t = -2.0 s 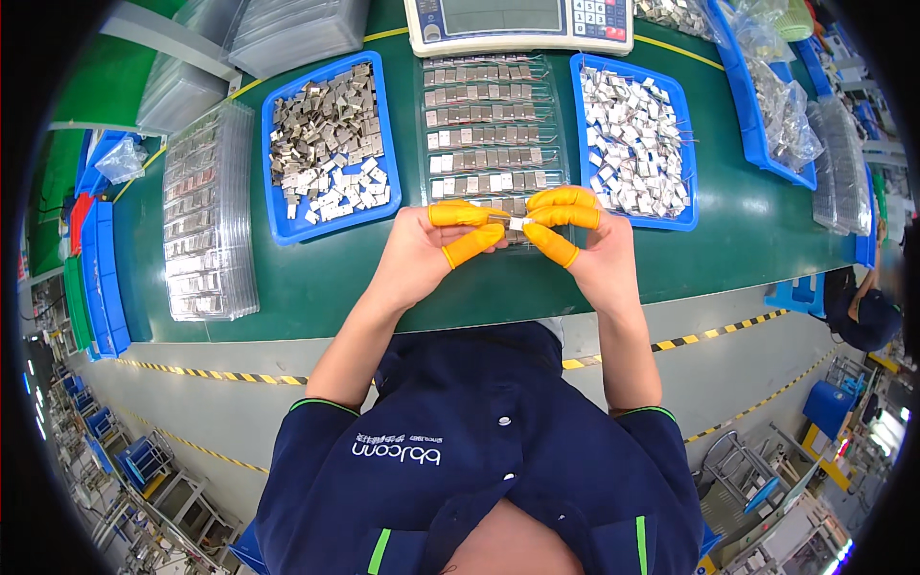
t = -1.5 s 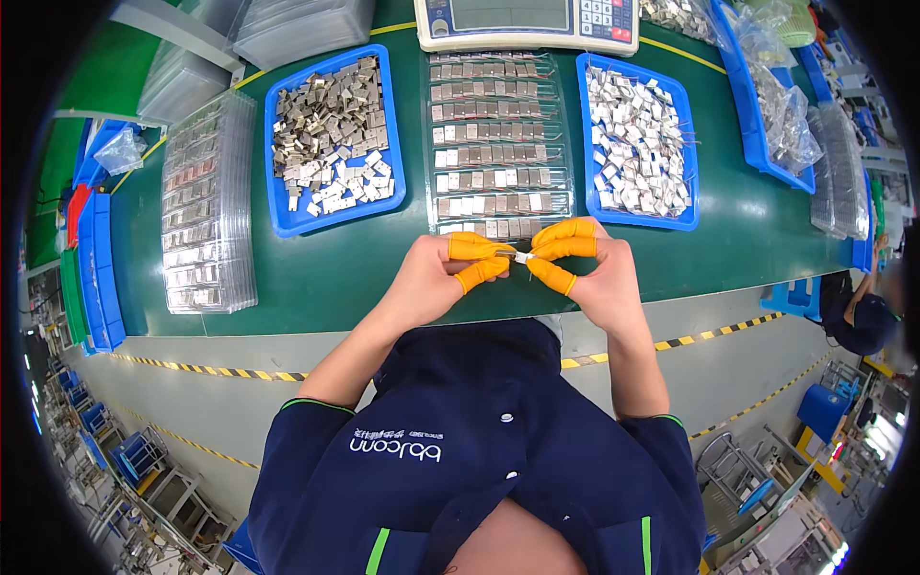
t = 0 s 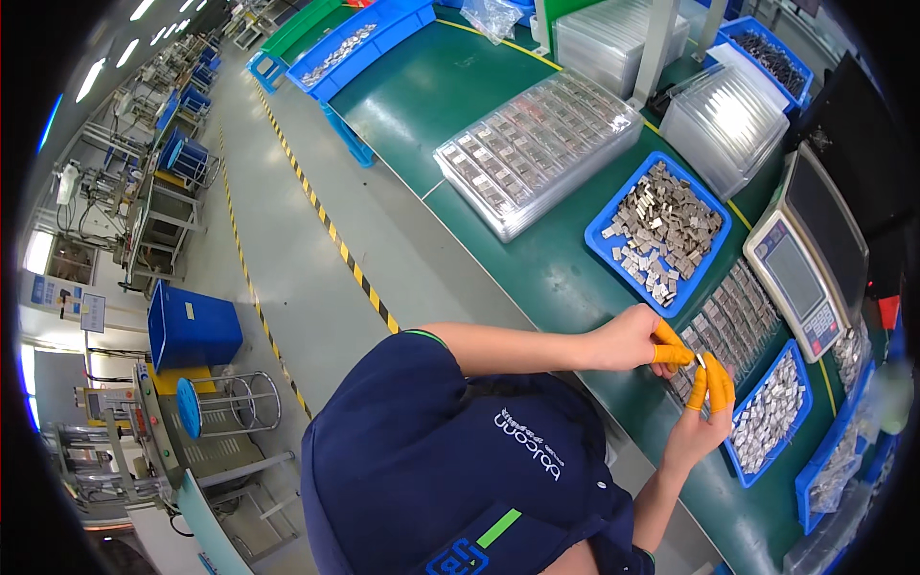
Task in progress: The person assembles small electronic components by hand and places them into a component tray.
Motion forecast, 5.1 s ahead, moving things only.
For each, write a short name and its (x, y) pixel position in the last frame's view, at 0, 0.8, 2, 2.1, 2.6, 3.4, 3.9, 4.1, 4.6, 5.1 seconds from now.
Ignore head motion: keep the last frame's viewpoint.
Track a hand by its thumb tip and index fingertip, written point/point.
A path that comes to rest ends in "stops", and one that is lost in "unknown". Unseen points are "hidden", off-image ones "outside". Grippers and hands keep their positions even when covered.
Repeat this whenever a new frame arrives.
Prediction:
small metal and white electronic component: (699, 359) (670, 362) (671, 424) (673, 427) (684, 419) (700, 406) (698, 410) (698, 410) hidden hidden
left hand: (683, 357)/(682, 361) (664, 355)/(670, 354) (656, 418)/(666, 413) (659, 423)/(670, 416) (695, 384)/(696, 378) (692, 400)/(695, 390) (693, 391)/(703, 381) (677, 398)/(693, 388) (661, 418)/(682, 411) (657, 417)/(682, 413)
right hand: (694, 381)/(701, 362) (670, 377)/(679, 363) (658, 442)/(675, 413) (664, 444)/(678, 418) (725, 409)/(739, 393) (708, 423)/(718, 414) (702, 431)/(709, 423) (699, 430)/(703, 421) (696, 426)/(707, 416) (687, 432)/(697, 426)

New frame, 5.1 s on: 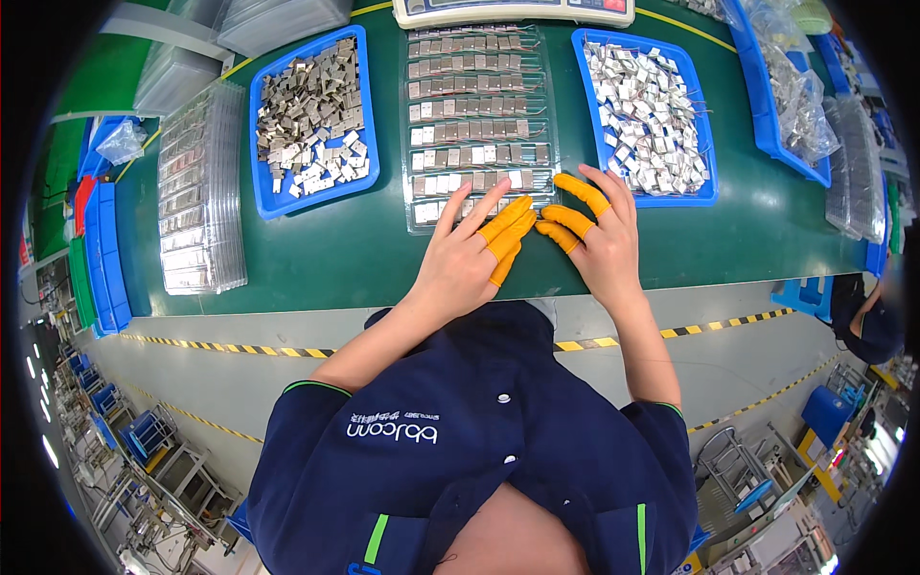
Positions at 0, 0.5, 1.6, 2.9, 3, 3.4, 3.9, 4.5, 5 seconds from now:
clear tray filled with components: (479, 121) (479, 121) (479, 121) (479, 121) (479, 121) (479, 121) (477, 123) (475, 143) (466, 158)
left hand: (504, 250)/(523, 222) (507, 249)/(522, 224) (507, 209)/(514, 199) (477, 170)/(467, 151) (459, 167)/(451, 150) (407, 199)/(401, 183) (407, 227)/(400, 197) (399, 249)/(390, 223) (380, 265)/(370, 247)
right hand: (557, 227)/(558, 213) (557, 224)/(558, 207) (546, 225)/(549, 206) (560, 170)/(562, 155) (561, 165)/(561, 154) (558, 163)/(555, 149) (588, 210)/(586, 170) (569, 240)/(576, 197) (561, 204)/(562, 162)

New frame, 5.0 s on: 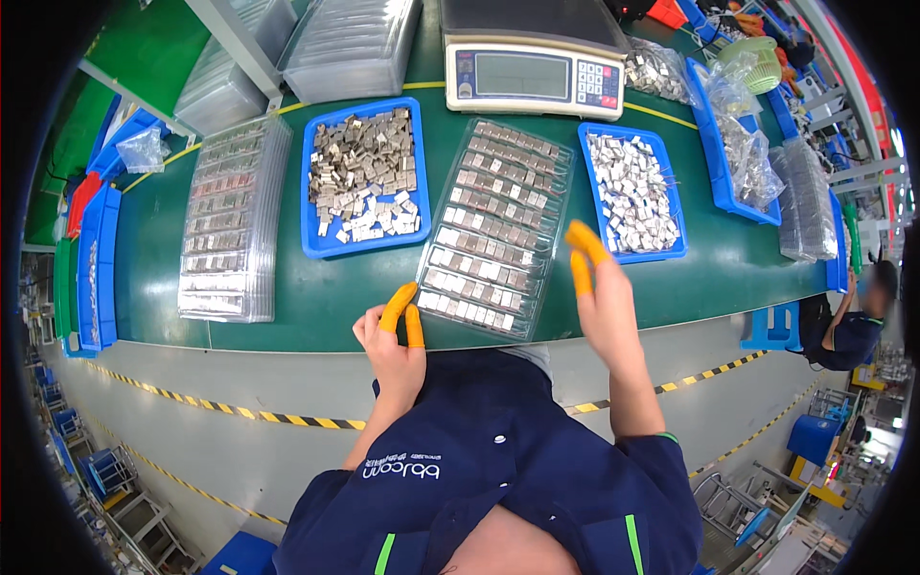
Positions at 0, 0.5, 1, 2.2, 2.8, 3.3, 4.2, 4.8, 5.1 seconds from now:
empty clear plastic tray: (351, 32) (351, 32) (351, 32) (351, 32) (357, 20) (337, 2) (522, 113) (360, 207) (427, 233)
left hand: (412, 316)/(405, 298) (392, 312)/(392, 292) (403, 306)/(402, 292) (412, 306)/(410, 286) (421, 309)/(421, 293) (416, 305)/(417, 291) (316, 330)/(336, 227) (316, 303)/(316, 273) (376, 318)/(370, 282)
right hand: (578, 261)/(579, 229) (567, 167)/(570, 157) (569, 167)/(571, 158) (517, 104)/(526, 87) (385, 63)/(383, 55) (373, 28)/(371, 18) (686, 125)/(678, 121) (578, 179)/(577, 161) (587, 175)/(588, 153)

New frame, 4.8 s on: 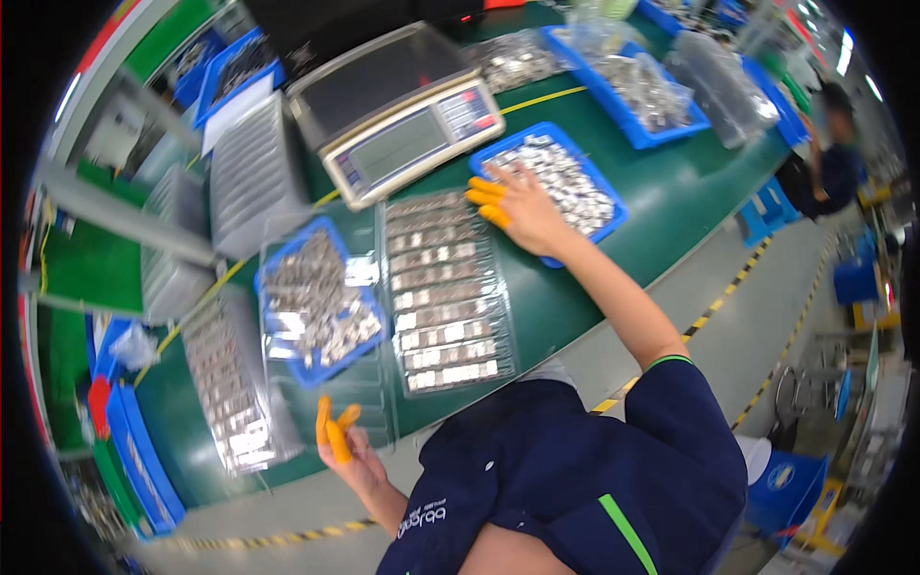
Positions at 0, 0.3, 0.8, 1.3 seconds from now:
empty clear plastic tray: (325, 333) (384, 329) (444, 298) (442, 301)
left hand: (328, 427)/(318, 402) (378, 417)/(362, 389) (476, 382)/(445, 338) (480, 386)/(481, 360)
right hand: (484, 211)/(476, 194) (491, 202)/(483, 182) (459, 197)/(463, 172) (419, 214)/(412, 200)

